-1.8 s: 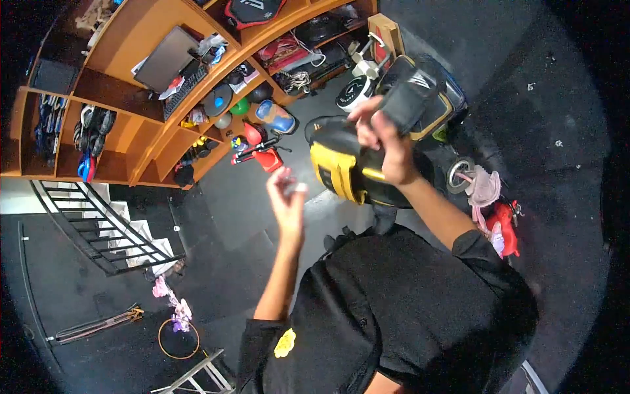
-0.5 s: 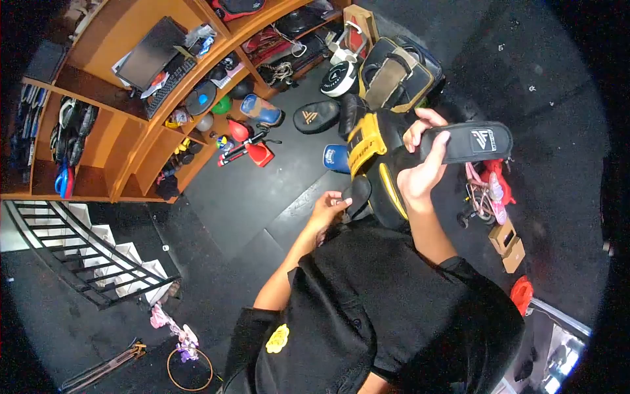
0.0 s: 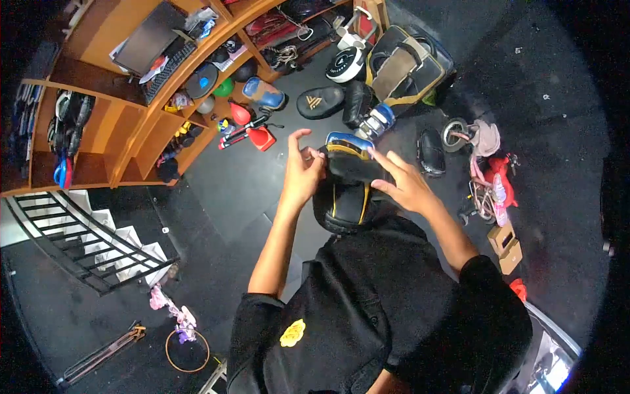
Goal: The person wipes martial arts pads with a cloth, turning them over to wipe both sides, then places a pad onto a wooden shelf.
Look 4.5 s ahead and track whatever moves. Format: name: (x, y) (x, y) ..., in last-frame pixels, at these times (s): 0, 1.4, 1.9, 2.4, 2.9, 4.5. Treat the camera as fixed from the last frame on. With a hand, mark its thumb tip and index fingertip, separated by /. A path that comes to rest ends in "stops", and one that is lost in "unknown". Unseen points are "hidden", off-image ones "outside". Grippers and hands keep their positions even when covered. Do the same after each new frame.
black and yellow striking pad: (345, 182) (405, 123) (357, 160) (307, 228) (320, 209) (394, 109)
left hand: (322, 155)/(310, 135) (372, 103)/(369, 81) (332, 142)/(328, 122) (287, 199)/(278, 179) (281, 202)/(277, 184) (326, 203)/(327, 203)
right hand: (373, 183)/(373, 145) (405, 128)/(399, 100) (355, 173)/(352, 139) (302, 232)/(296, 187) (317, 204)/(325, 182) (398, 119)/(406, 107)

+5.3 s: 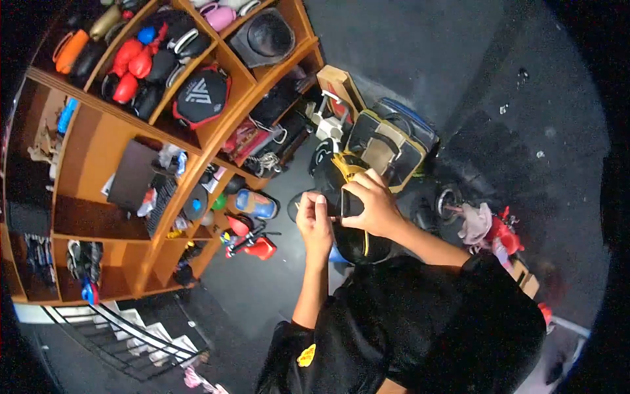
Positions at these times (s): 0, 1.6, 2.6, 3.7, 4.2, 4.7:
black and yellow striking pad: (352, 207) (404, 239) (401, 291) (363, 337) (368, 306) (367, 300)
left hand: (321, 196)/(324, 204) (433, 220)/(429, 212) (381, 305)/(366, 303) (356, 340)/(347, 331) (338, 327)/(347, 306) (332, 328)/(344, 311)
right hand: (345, 218)/(347, 189) (396, 210)/(385, 198) (394, 300)/(388, 290) (354, 343)/(339, 328) (375, 326)/(372, 302) (371, 332)/(371, 316)

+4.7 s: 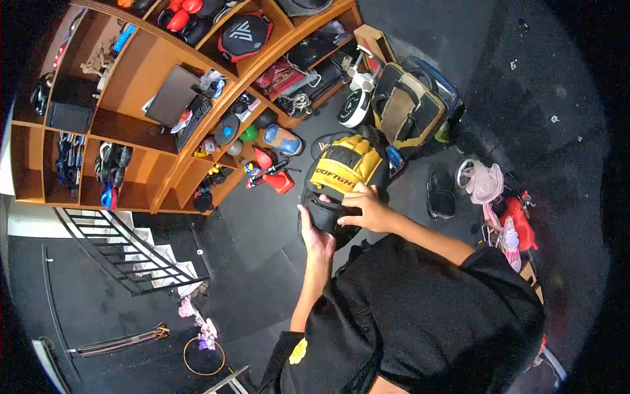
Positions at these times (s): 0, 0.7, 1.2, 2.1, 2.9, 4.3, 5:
black and yellow striking pad: (342, 187) (281, 217) (261, 227) (186, 243) (145, 222) (94, 198) (96, 190)
left hand: (300, 205)/(317, 194) (269, 246)/(282, 242) (231, 263)/(248, 262) (197, 260)/(202, 246) (146, 239)/(147, 234) (91, 206)/(90, 201) (102, 197)/(93, 197)
right hand: (339, 225)/(344, 210) (318, 228)/(328, 211) (290, 235)/(290, 222) (191, 247)/(178, 225) (149, 226)/(153, 214) (93, 200)/(94, 191) (100, 196)/(103, 182)

